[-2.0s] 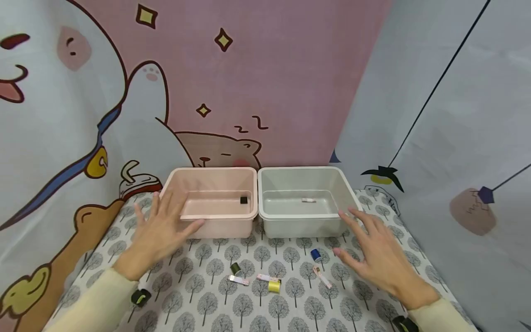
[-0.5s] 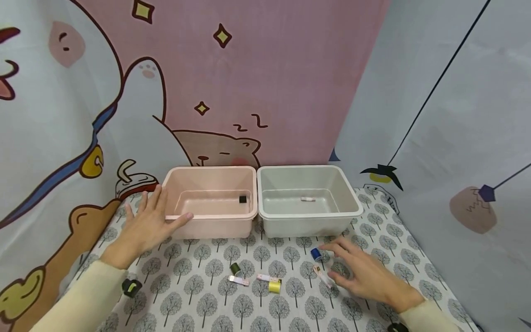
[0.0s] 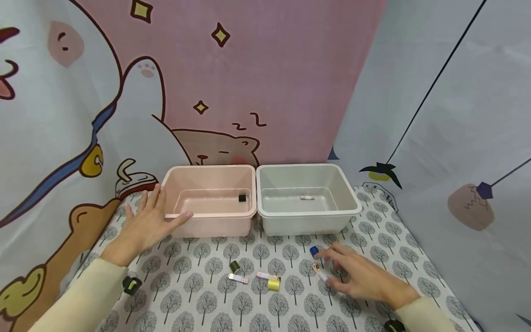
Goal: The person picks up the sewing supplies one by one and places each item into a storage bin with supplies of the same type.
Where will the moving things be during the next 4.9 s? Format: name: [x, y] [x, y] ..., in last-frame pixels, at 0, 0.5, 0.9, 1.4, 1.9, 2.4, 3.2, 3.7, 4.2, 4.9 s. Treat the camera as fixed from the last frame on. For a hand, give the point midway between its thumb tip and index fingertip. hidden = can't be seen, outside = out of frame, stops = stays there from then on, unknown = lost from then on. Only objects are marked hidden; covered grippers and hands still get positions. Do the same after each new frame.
pale pink hair clip with orange ornament: [321, 274] [321, 274] [321, 274] [320, 272] [319, 271] [319, 270] [320, 257] [317, 248] [316, 234] [311, 210]
right hand: [327, 271] [323, 275] [322, 276] [320, 275] [320, 274] [321, 275] [318, 257] [313, 249] [313, 234] [314, 213]

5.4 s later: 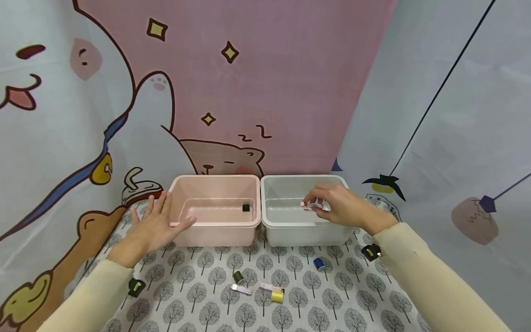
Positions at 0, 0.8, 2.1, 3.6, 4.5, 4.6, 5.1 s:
pale pink hair clip with orange ornament: [311, 205] [303, 190] [287, 182] [287, 214] stops
right hand: [315, 208] [305, 192] [291, 184] [299, 188] [307, 205] [308, 208] [318, 223]

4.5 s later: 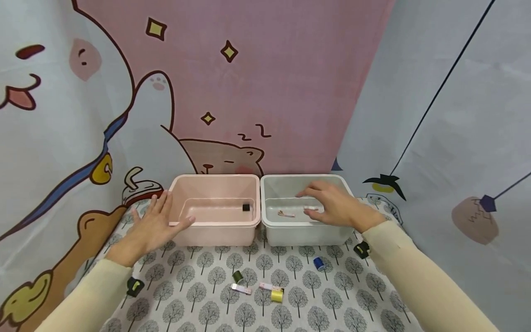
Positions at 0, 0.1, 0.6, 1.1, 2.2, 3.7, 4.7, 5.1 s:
right hand: [306, 205] [308, 207] [317, 223] [330, 241] [323, 264] [323, 266] [318, 268] [316, 266]

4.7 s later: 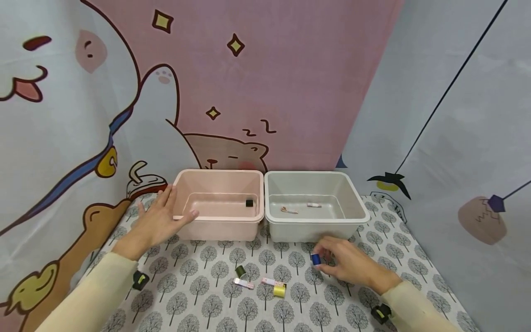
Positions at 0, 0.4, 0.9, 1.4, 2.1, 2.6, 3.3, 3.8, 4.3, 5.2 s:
blue thread spool: [315, 259] [313, 258] [308, 256] [307, 254] [301, 235] [293, 223] [281, 212] [269, 204] [260, 191] [241, 178]
right hand: [321, 265] [319, 263] [315, 261] [314, 260] [308, 241] [298, 227] [284, 215] [272, 206] [262, 193] [244, 180]

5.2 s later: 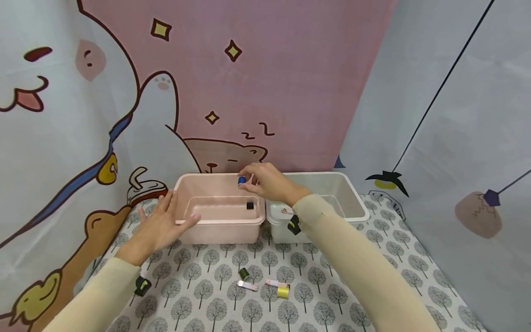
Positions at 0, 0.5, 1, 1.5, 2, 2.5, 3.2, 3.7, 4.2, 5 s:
blue thread spool: [241, 181] [236, 177] [235, 176] [235, 174] [240, 213] stops
right hand: [244, 183] [239, 179] [238, 177] [236, 176] [240, 177] [246, 177] [258, 188] [264, 204] [271, 219] [285, 242]

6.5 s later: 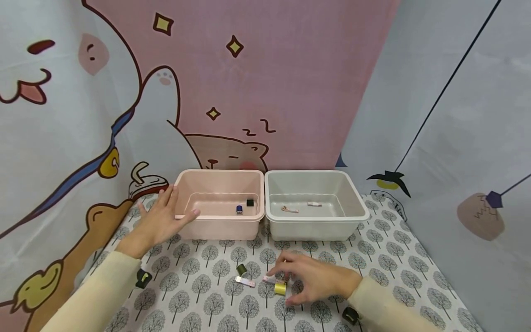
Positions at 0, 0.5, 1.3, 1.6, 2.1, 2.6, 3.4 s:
yellow thread spool: [280, 289] [280, 289] [280, 289] [280, 289] [279, 287] [275, 278] [271, 260]
right hand: [282, 292] [281, 292] [282, 295] [282, 296] [281, 294] [277, 284] [274, 264]

